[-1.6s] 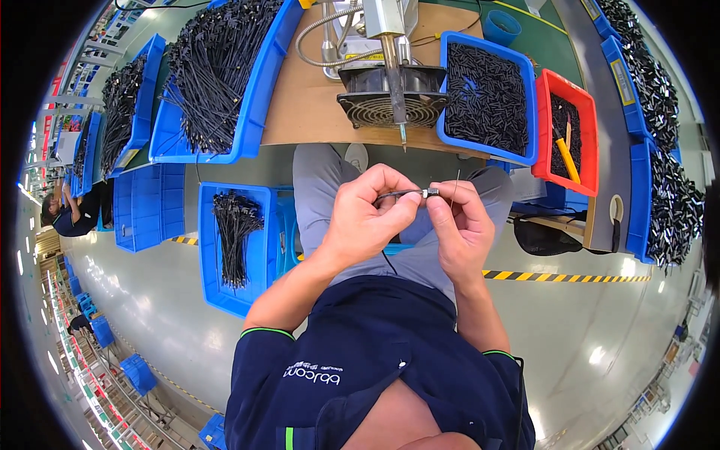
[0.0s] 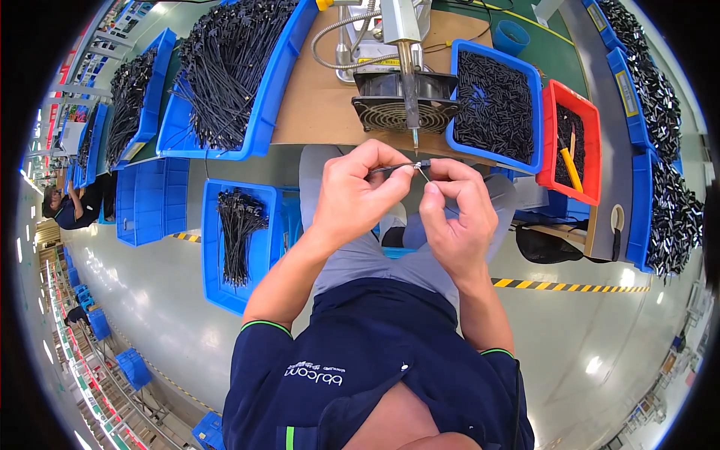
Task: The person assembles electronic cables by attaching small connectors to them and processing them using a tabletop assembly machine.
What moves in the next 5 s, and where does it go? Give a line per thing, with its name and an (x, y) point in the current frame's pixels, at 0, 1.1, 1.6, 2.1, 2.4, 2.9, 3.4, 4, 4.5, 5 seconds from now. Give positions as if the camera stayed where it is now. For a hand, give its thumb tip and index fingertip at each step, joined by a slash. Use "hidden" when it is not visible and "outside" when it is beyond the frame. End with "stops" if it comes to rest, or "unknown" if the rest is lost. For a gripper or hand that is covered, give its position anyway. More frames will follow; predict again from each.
black cable with connector: (405, 165) (404, 154) (403, 155) (403, 159) (404, 167) (406, 204) hidden hidden hidden hidden
left hand: (402, 173)/(399, 168) (401, 162)/(395, 156) (401, 161)/(395, 156) (402, 165)/(395, 160) (402, 172)/(398, 170) (404, 213)/(404, 211) (259, 234)/(258, 229) (173, 139)/(173, 132) (247, 56)/(243, 59) (249, 46)/(245, 58)
right hand: (424, 189)/(435, 188) (423, 178)/(433, 176) (422, 179)/(433, 179) (423, 184)/(434, 184) (424, 194)/(436, 193) (428, 209)/(427, 202) (371, 225)/(371, 214) (376, 224)/(375, 216) (396, 225)/(395, 217) (403, 227)/(404, 220)

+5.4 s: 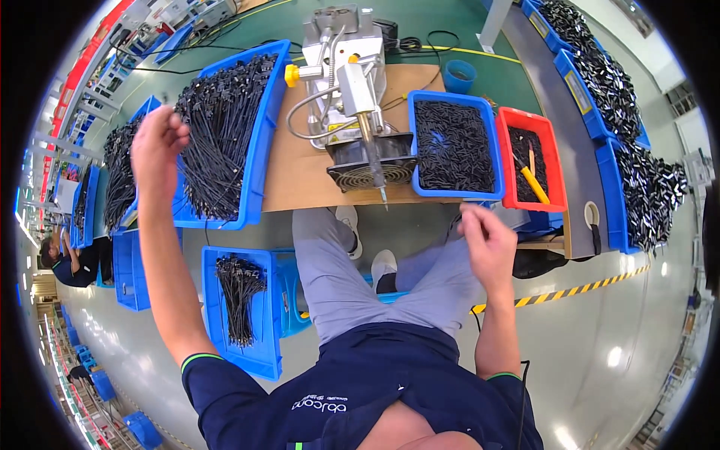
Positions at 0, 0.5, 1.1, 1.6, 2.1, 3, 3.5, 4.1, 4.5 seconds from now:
black cable with connector: (165, 106) (348, 276) (405, 269) (407, 263) (405, 259) (398, 255) (400, 253) (398, 250) (391, 246)
thin solder wire: hidden (455, 159) (416, 239) (427, 246) (428, 249) (433, 251) (435, 250) (432, 248) (438, 231)
left hand: (162, 110)/(170, 112) (336, 285)/(338, 286) (397, 275)/(393, 275) (400, 267)/(398, 269) (397, 267)/(396, 267) (394, 264)/(388, 251) (402, 261)/(397, 257) (401, 256)/(396, 256) (394, 252)/(391, 251)
right hand: (464, 217)/(462, 209) (455, 162)/(460, 164) (413, 249)/(410, 243) (422, 258)/(419, 250) (416, 266)/(413, 249) (414, 263)/(414, 252) (416, 261)/(415, 248) (413, 258)/(413, 246) (433, 249)/(433, 234)

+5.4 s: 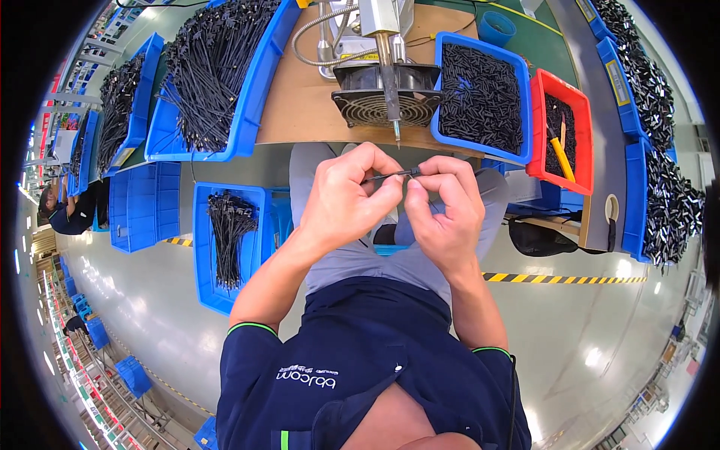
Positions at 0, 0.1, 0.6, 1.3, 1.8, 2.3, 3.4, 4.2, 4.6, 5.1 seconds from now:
black cable with connector: (396, 173) (395, 170) (389, 149) (388, 147) (388, 146) (388, 153) (361, 195) hidden hidden hidden
thin solder wire: (409, 179) (409, 174) (403, 156) hidden hidden hidden hidden hidden hidden hidden
left hand: (393, 180)/(387, 177) (388, 178)/(384, 174) (385, 158)/(376, 153) (381, 155)/(374, 152) (379, 155)/(374, 152) (383, 162)/(376, 160) (349, 202)/(346, 202) (192, 214)/(189, 215) (227, 107)/(222, 108) (194, 119)/(196, 112)
right hand: (411, 188)/(420, 187) (411, 184)/(419, 183) (405, 167)/(415, 166) (402, 161)/(413, 162) (403, 165)/(413, 165) (404, 173)/(414, 173) (384, 200)/(384, 194) (370, 201)/(367, 199) (381, 207)/(380, 202) (388, 208)/(385, 203)

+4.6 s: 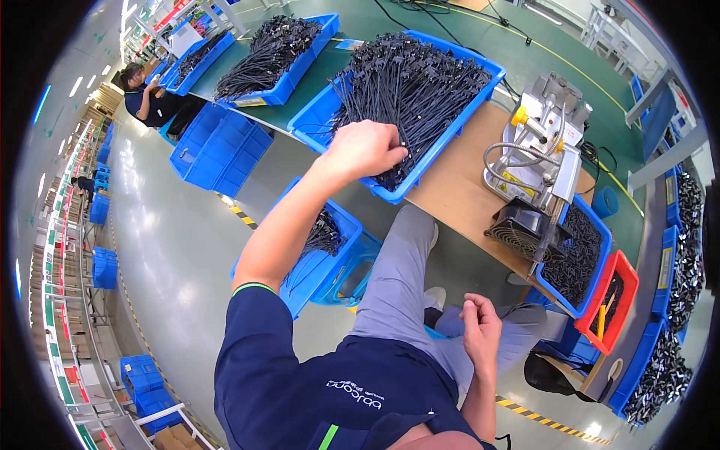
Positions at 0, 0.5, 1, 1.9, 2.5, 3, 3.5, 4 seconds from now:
black cable with connector: hidden (385, 138) (437, 292) (470, 319) (460, 314) (478, 320) stops
left hand: (398, 152)/(389, 146) (378, 146)/(377, 138) (376, 306)/(384, 299) (466, 326)/(464, 322) (454, 320)/(452, 317) (473, 326)/(470, 323) (483, 329)/(477, 325) (478, 330)/(476, 325)
right hand: (465, 305)/(463, 299) (469, 308)/(467, 302) (488, 299)/(479, 283) (573, 293)/(577, 287) (568, 269)/(571, 269) (551, 306)/(557, 302) (504, 326)/(506, 315) (492, 330)/(493, 320)

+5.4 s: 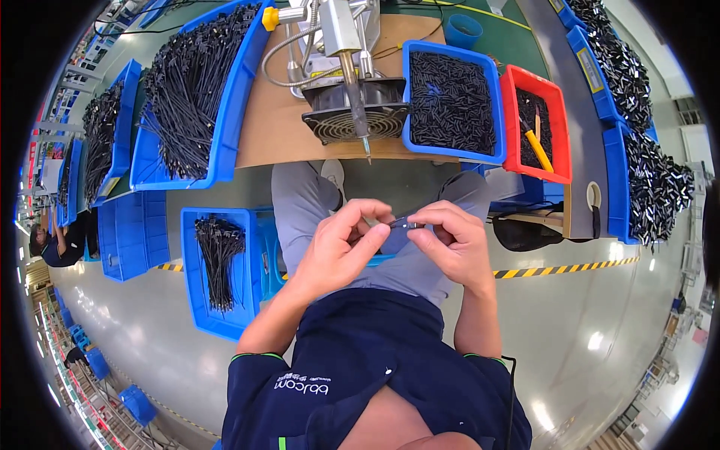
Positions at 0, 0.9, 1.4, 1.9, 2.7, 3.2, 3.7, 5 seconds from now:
black cable with connector: (391, 225) (380, 221) (370, 213) (363, 206) (364, 185) (361, 165) (359, 163) (357, 182)
thin solder wire: hidden hidden hidden (381, 214) (383, 190) (379, 172) (377, 169) hidden
left hand: (382, 234)/(383, 220) (382, 228)/(376, 225) (369, 220)/(364, 217) (362, 215)/(356, 209) (365, 195)/(355, 190) (359, 175)/(349, 170) (356, 174)/(346, 167) (356, 188)/(353, 188)
right hand: (410, 236)/(410, 221) (396, 229)/(397, 215) (415, 220)/(414, 211) (384, 224)/(390, 222) (382, 200)/(391, 200) (380, 181)/(388, 181) (377, 178)/(385, 179) (394, 196)/(400, 189)

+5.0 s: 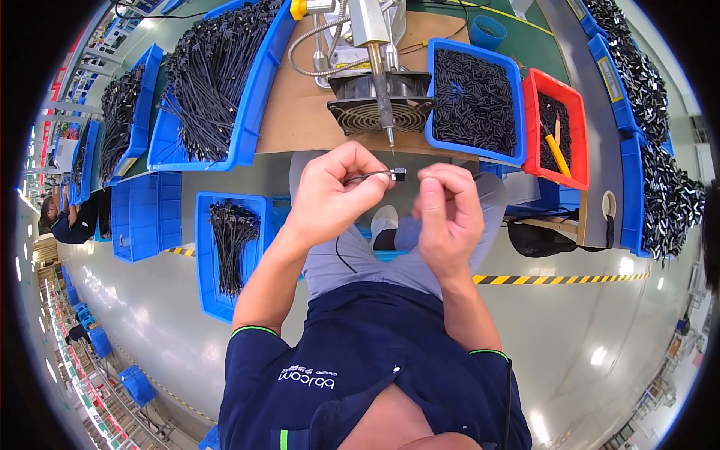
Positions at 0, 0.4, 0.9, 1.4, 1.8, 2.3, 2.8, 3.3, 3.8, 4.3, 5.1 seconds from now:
black cable with connector: (379, 173) (366, 208) hidden hidden hidden hidden hidden hidden hidden hidden hidden
black cable with connector: hidden hidden hidden hidden hidden hidden hidden hidden (179, 121) (359, 210) (381, 219)
left hand: (378, 179)/(375, 179) (357, 217)/(360, 216) (244, 239)/(241, 233) (179, 166)/(179, 161) (209, 76)/(207, 77) (220, 70)/(206, 76) (210, 70)/(201, 71) (197, 53)/(189, 62) (188, 154)/(177, 145) (345, 229)/(348, 217) (368, 225)/(372, 221)
right hand: (416, 189)/(422, 182) (384, 211)/(384, 205) (359, 218)/(359, 208) (355, 220)/(354, 216) (371, 222)/(371, 215) (377, 226)/(378, 219) (431, 198)/(429, 191) (468, 128)/(486, 122) (471, 110)/(473, 108) (475, 157)/(476, 146) (413, 221)/(413, 209)

